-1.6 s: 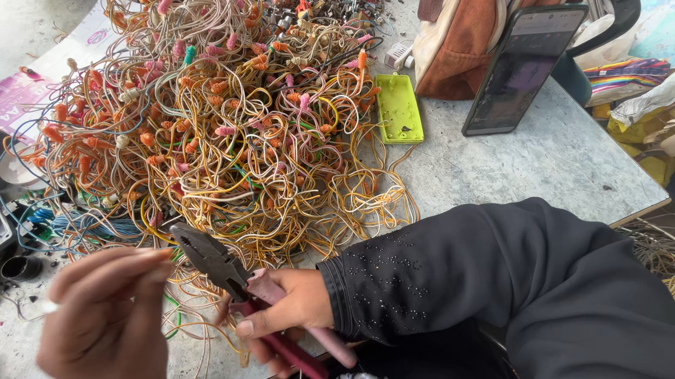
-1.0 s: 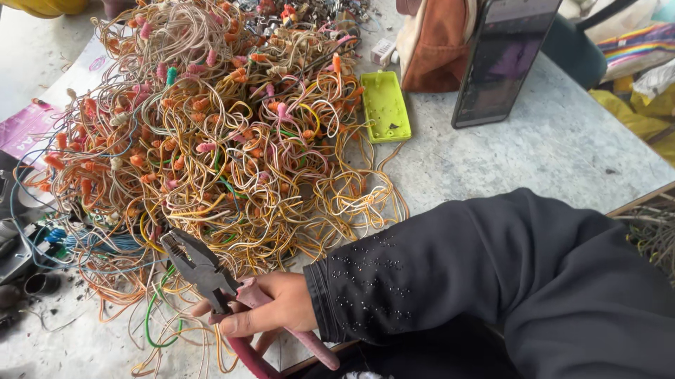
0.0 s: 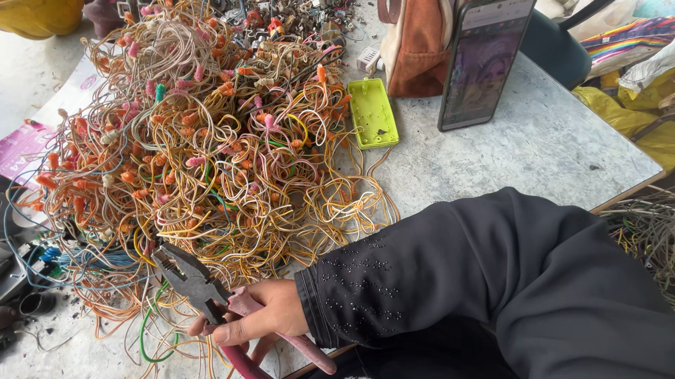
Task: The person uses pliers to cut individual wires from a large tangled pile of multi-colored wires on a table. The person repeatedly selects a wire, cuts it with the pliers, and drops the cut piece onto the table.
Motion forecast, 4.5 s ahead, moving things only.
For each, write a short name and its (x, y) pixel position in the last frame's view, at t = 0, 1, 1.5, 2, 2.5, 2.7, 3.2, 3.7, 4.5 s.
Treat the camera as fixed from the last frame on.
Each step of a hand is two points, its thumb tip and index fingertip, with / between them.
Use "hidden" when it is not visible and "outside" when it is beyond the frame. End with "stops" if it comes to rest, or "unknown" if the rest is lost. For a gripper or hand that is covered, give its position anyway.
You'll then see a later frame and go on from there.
pliers with red and pink handles: (227, 308) (236, 361) outside (338, 237) (502, 210) (490, 202) (482, 200) (480, 206) (480, 206)
large tangled pile of multi-colored wires: (195, 156) (195, 156) (195, 156) (195, 156) (195, 156) (195, 156) (195, 156) (195, 189) (187, 189)
left hand: (227, 363)/(198, 349) (186, 346)/(150, 309) (243, 346)/(213, 307) (164, 371)/(110, 336) outside/(106, 351) outside/(161, 318) (197, 341)/(194, 311) outside/(207, 310) (238, 327)/(198, 289)
right hand: (219, 337)/(196, 334) outside outside (330, 293)/(290, 268) (494, 237)/(483, 190) (484, 231)/(473, 185) (525, 247)/(521, 194) (320, 313)/(289, 265) (337, 245)/(301, 227)

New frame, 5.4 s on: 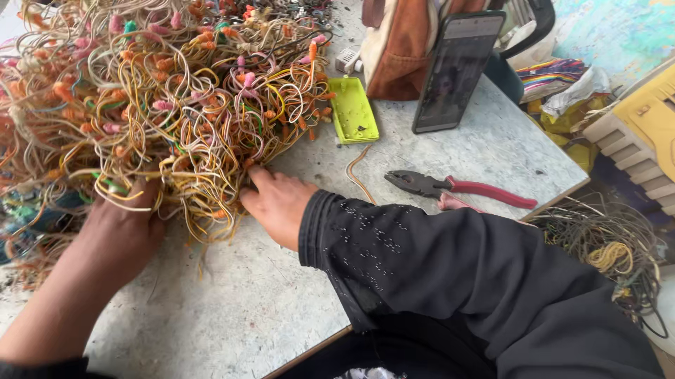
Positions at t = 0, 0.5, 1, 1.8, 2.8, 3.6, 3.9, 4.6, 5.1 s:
pliers with red and pink handles: (449, 193) (449, 193) (449, 193) (449, 193) (449, 193) (465, 200) (416, 205) (286, 242) (286, 242)
large tangled pile of multi-colored wires: (158, 121) (151, 132) (146, 130) (146, 130) (146, 130) (146, 130) (146, 130) (144, 131) (156, 129)
short orange and white wire piece: (353, 173) (353, 173) (372, 218) hidden (316, 205) (316, 205) (316, 205) hidden hidden
left hand: (161, 215)/(159, 172) (174, 263)/(148, 189) (137, 259)/(143, 225) (453, 322)/(456, 284) outside/(390, 320) (359, 329)/(351, 290) (302, 242)/(306, 211) (214, 223)/(227, 194) (224, 232)/(236, 194)
right hand: (264, 209)/(259, 202) (269, 212)/(251, 203) (356, 177)/(348, 177) (147, 136)/(127, 117) outside (471, 225)/(463, 195) (433, 226)/(417, 206) (288, 196)/(266, 166) (265, 213)/(267, 183)

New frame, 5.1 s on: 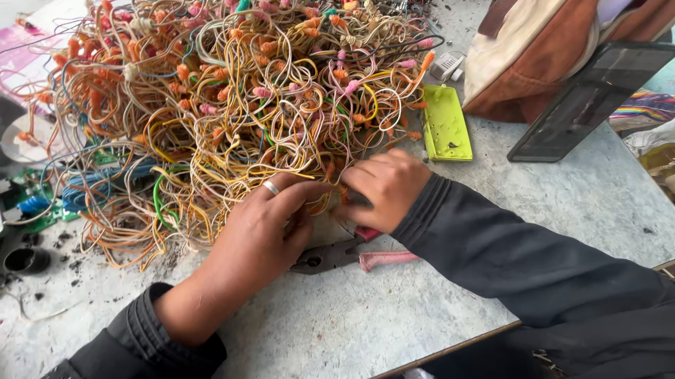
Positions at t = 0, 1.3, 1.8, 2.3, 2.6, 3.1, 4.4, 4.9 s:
pliers with red and pink handles: (361, 248) (361, 248) (361, 248) (361, 248) (360, 245) (338, 260) (342, 217) (335, 223)
small bunch of yellow wires with orange connectors: (332, 189) (341, 177) (294, 193) (297, 194) (296, 199) (237, 174) (286, 216) (287, 223)
left hand: (305, 224)/(324, 188) (294, 220)/(296, 209) (267, 189)/(266, 169) (268, 189)/(271, 158) (276, 194)/(280, 181) (215, 160)/(236, 156) (279, 191)/(277, 190) (280, 199)/(275, 201)
right hand: (341, 209)/(349, 179) (381, 163)/(373, 131) (395, 213)/(388, 177) (407, 220)/(403, 205) (395, 215)/(391, 207) (387, 220)/(368, 202) (383, 230)/(328, 219) (401, 239)/(333, 246)

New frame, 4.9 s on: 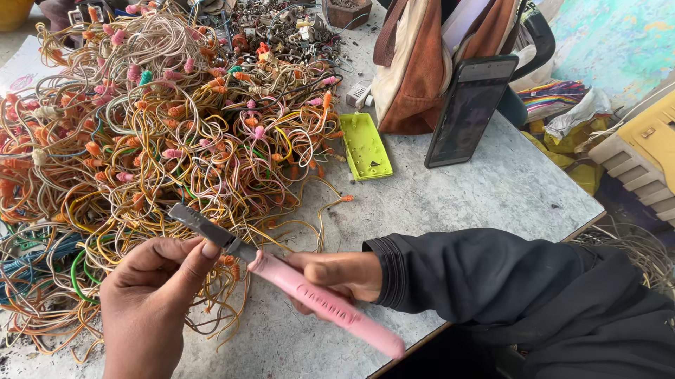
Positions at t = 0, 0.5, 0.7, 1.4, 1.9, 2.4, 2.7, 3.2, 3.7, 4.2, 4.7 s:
pliers with red and pink handles: (264, 265) (268, 286) (273, 284) (263, 276) (269, 259) (267, 259) (269, 255) (277, 254) (276, 261) (273, 262) (271, 264)
left hand: (207, 252)/(204, 254) (214, 261)/(209, 261) (218, 260)/(214, 264) (207, 256)/(204, 252) (213, 261)/(205, 235) (190, 248)/(219, 251) (189, 246)/(204, 251) (210, 248)/(209, 257) (203, 241)/(201, 265) (195, 238)/(189, 264) (209, 242)/(199, 263)
right hand: (322, 270)/(273, 286) (337, 319)/(272, 288) (327, 322)/(255, 288) (325, 329)/(265, 284) (323, 318)/(270, 284) (312, 320)/(269, 266) (319, 307)/(266, 269) (323, 260)/(267, 276) (336, 256)/(267, 276) (319, 265)/(269, 276) (316, 273)/(264, 273)

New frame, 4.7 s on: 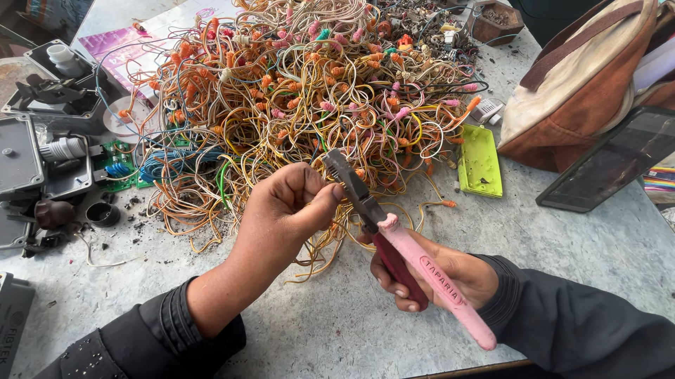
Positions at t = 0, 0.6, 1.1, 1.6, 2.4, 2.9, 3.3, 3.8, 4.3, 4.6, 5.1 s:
pliers with red and pink handles: (386, 231) (388, 231) (399, 238) (398, 237) (410, 223) (403, 221) (415, 217) (426, 215) (412, 221) (405, 236) (410, 242)
small bunch of yellow wires with orange connectors: (332, 226) (334, 229) (342, 232) (351, 231) (364, 255) (359, 255) (369, 256) (360, 257) (331, 223) (325, 221) (320, 221)
left hand: (337, 191)/(322, 206) (341, 196)/(325, 210) (359, 216)/(349, 220) (360, 219)/(352, 222) (367, 239)/(370, 222) (383, 253)/(376, 222) (384, 258)/(382, 234) (373, 258)/(376, 231) (341, 195)/(348, 201) (331, 185)/(341, 190) (322, 178)/(333, 189)
right hand: (428, 254)/(364, 238) (435, 238)/(360, 247) (413, 290)/(374, 255) (401, 283)/(378, 267) (426, 241)/(389, 251) (391, 257)/(384, 242) (401, 251)/(390, 231) (409, 245)/(399, 222) (444, 228)/(380, 225) (430, 240)/(371, 239) (417, 251)/(373, 236)

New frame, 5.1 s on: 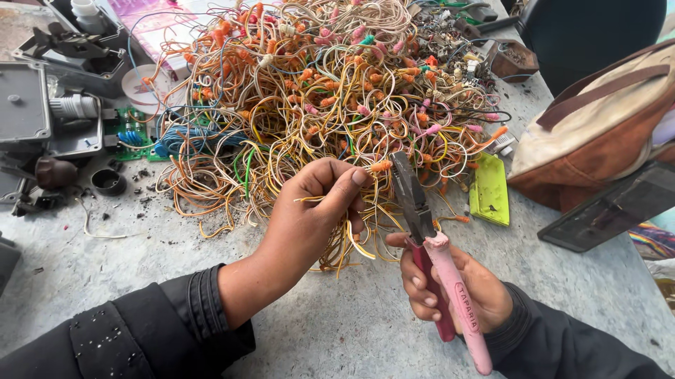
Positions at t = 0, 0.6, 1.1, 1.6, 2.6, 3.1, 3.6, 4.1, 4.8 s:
pliers with red and pink handles: (428, 249) (422, 252) (419, 249) (421, 257) (449, 246) (447, 244) (414, 256) (456, 234) (452, 232)
small bunch of yellow wires with orange connectors: (348, 216) (357, 230) (357, 234) (358, 237) (355, 234) (370, 249) (356, 268) (374, 258) (355, 229)
left hand: (359, 174)/(365, 187) (377, 195)/(373, 206) (381, 203)/(375, 210) (382, 213)/(376, 215) (363, 199)/(367, 194) (377, 197)/(386, 208) (394, 238)/(380, 235) (398, 280)/(394, 235) (379, 233)/(371, 227)
right hand: (437, 259)/(390, 239) (432, 285)/(384, 241) (454, 248)/(382, 244) (441, 280)/(380, 255) (413, 284)/(416, 259) (418, 278)/(416, 255) (394, 297)/(379, 281) (424, 271)/(422, 257) (427, 257)/(413, 220)

